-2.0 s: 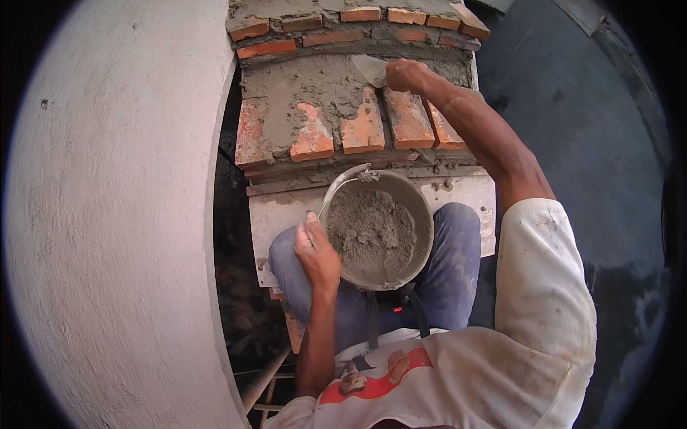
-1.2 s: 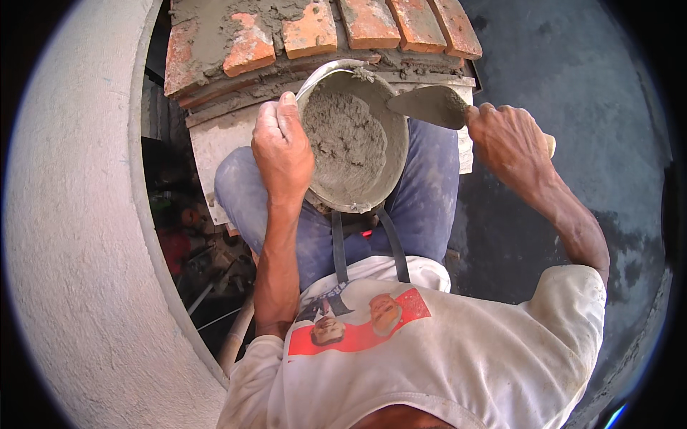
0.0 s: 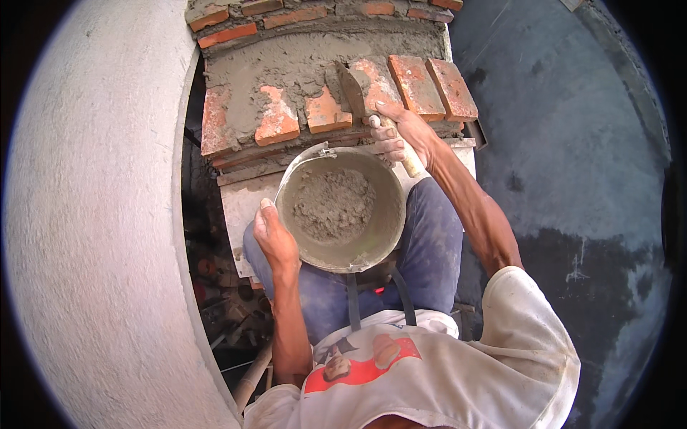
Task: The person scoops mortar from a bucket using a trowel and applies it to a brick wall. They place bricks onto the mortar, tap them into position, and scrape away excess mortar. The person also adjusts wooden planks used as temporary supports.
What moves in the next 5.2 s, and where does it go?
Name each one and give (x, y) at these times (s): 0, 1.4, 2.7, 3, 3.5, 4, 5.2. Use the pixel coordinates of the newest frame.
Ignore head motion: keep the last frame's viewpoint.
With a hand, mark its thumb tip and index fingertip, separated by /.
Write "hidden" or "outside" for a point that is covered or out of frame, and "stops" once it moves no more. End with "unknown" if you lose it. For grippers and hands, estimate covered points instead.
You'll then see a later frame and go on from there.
gray mortar bucket: (341, 209) (341, 212) (337, 213) (339, 213) (335, 214) (336, 215) (356, 206)
steel trowel with wooden handle: (356, 99) (355, 72) (380, 67) (409, 73) (414, 70) (425, 104) (375, 110)
left hand: (263, 203)/(281, 203) (263, 204)/(281, 204) (258, 207)/(272, 205) (258, 208)/(274, 207) (255, 210)/(268, 206) (254, 211)/(269, 209) (296, 180)/(299, 195)
right hand: (381, 101)/(379, 123) (372, 82)/(373, 95) (392, 76)/(393, 84) (421, 84)/(424, 97) (437, 70)/(450, 88) (451, 110)/(462, 108) (407, 120)/(423, 114)

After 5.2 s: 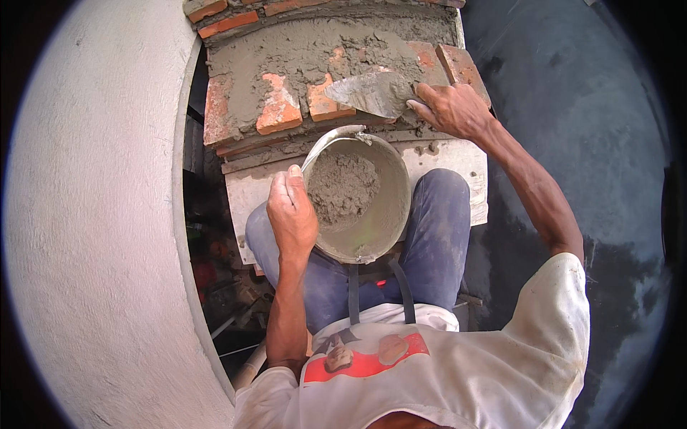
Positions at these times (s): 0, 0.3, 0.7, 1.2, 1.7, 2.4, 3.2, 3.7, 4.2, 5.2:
gray mortar bucket: (356, 196) (357, 198) (349, 193) (366, 203) (355, 196) (350, 185) (352, 189) (350, 192) (345, 192) (345, 188)
steel trowel with wooden handle: (380, 95) (356, 42) (368, 105) (406, 176) (355, 223) (406, 22) (344, 39) (415, 35) (362, 33) (387, 161)
left hand: (294, 169)/(298, 184) (297, 177)/(302, 189) (282, 168)/(291, 182) (323, 172)/(323, 184) (291, 164)/(297, 177) (278, 158)/(289, 168) (281, 161)/(292, 177) (282, 165)/(291, 180) (279, 164)/(288, 180) (296, 135)/(300, 150)
right hand: (413, 107)/(430, 100) (375, 45)/(389, 40) (396, 100)/(407, 95) (434, 202)/(432, 190) (383, 240)/(383, 229) (443, 41)/(449, 35) (377, 57)/(375, 53) (430, 52)/(437, 52) (372, 51)/(374, 64) (416, 185)/(418, 177)

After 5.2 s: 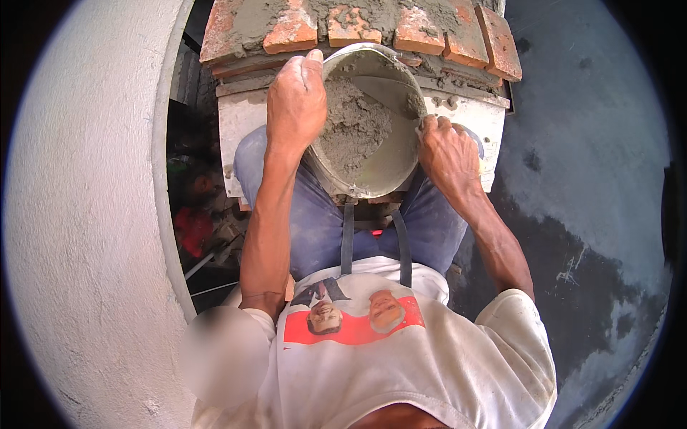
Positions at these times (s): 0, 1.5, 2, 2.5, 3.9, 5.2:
gray mortar bucket: (364, 121) (374, 138) (376, 144) (381, 143) (379, 115) (396, 140)
steel trowel with wooden handle: (410, 105) (391, 172) (420, 186) (422, 185) (396, 163) (417, 112)
left hand: (320, 52)/(319, 71) (353, 60)/(347, 87) (372, 75)/(358, 90) (369, 68)/(357, 86) (315, 59)/(316, 80) (382, 71)/(370, 88)
right hand: (437, 138)/(440, 129) (406, 184)/(413, 177) (412, 193)/(420, 188) (416, 195)/(420, 188) (436, 196)/(440, 194) (445, 139)/(440, 127)

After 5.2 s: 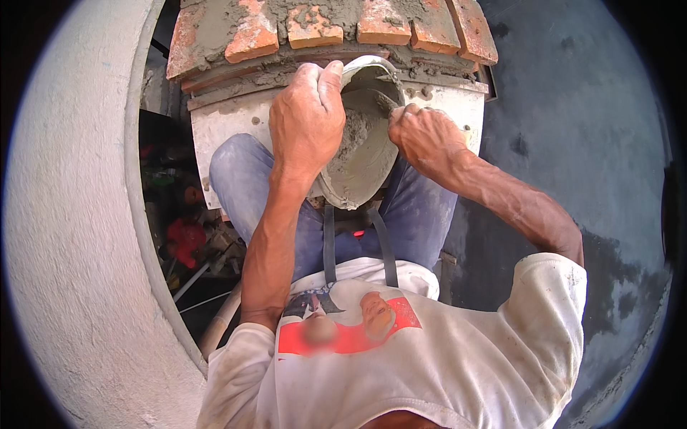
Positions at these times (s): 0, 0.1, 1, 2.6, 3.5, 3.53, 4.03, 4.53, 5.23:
gray mortar bucket: (357, 137) (353, 150) (331, 117) (339, 117) (340, 119) (339, 119) (340, 122) (344, 122) (334, 122)
steel trowel with wooden handle: (384, 105) (388, 119) (350, 142) (492, 44) (468, 12) (473, 19) (491, 34) (460, 7) (494, 9)
left hand: (334, 68)/(325, 87) (335, 83)/(326, 98) (250, 67)/(269, 82) (263, 64)/(273, 82) (268, 61)/(274, 83) (267, 61)/(273, 83) (273, 65)/(278, 85) (272, 65)/(276, 85) (262, 70)/(270, 90)
right hand: (416, 130)/(410, 118) (410, 142)/(407, 133) (389, 170)/(403, 183) (510, 80)/(513, 83) (500, 51)/(500, 50) (499, 60)/(500, 58) (499, 78)/(501, 78) (478, 32)/(483, 34) (505, 44)/(506, 45)

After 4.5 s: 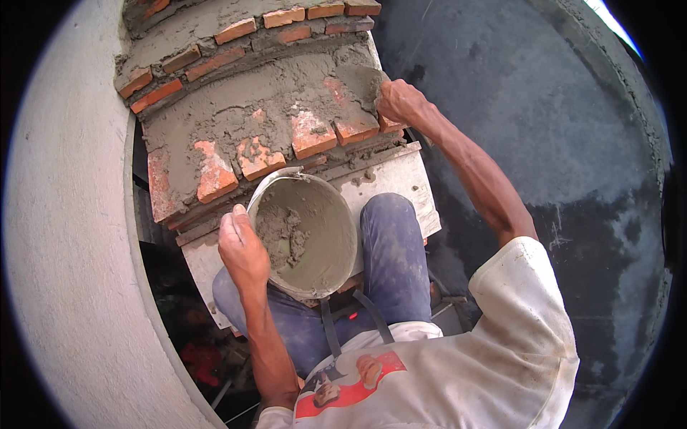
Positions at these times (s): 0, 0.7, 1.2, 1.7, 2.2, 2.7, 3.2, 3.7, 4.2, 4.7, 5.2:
steel trowel with wooden handle: (363, 86) (389, 73) (347, 117) (358, 139) (382, 113) (368, 101) (357, 114) (362, 70) (336, 68) (374, 64) (330, 68)
left hand: (236, 208)/(244, 220) (229, 213)/(240, 225) (235, 211)/(244, 224) (231, 214)/(240, 228) (230, 218)/(240, 232) (232, 216)/(240, 228) (234, 216)/(242, 230) (229, 219)/(238, 229) (234, 217)/(243, 228) (229, 218)/(239, 229) (231, 220)/(241, 236)
right hand: (384, 102)/(389, 100) (408, 101)/(410, 100) (390, 140)/(385, 128) (392, 142)/(397, 166) (406, 119)/(409, 140) (390, 110)/(403, 129) (394, 117)/(402, 114) (385, 81)/(387, 83) (349, 86)/(361, 89) (389, 77)/(392, 78) (337, 83)/(345, 91)

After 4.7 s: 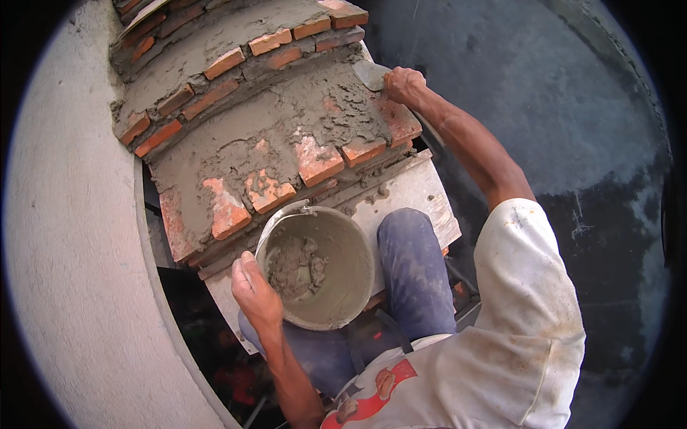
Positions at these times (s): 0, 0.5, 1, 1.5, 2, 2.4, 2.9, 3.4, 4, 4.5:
gray mortar bucket: (317, 267) (317, 267) (315, 268) (312, 270) (312, 268) (310, 266) (319, 275) (333, 275) (327, 268) (322, 264)
steel trowel with wooden handle: (372, 75) (328, 85) (247, 122) (186, 187) (393, 113) (317, 172) (319, 237) (342, 275) (336, 294) (365, 157)
left hand: (244, 256)/(256, 264) (247, 257)/(259, 270) (249, 254)/(260, 270) (237, 249)/(251, 261) (239, 252)/(254, 263) (239, 246)/(252, 255) (282, 225)/(278, 241) (306, 220)/(296, 235) (272, 222)/(273, 244) (253, 230)/(260, 246)
right hand: (390, 87)/(393, 87) (339, 100)/(347, 107) (255, 148)/(255, 146) (216, 193)/(215, 191) (399, 117)/(412, 139) (348, 167)/(373, 176) (356, 274)/(351, 250) (381, 285)/(378, 272) (378, 310)/(376, 308) (372, 207)/(374, 196)

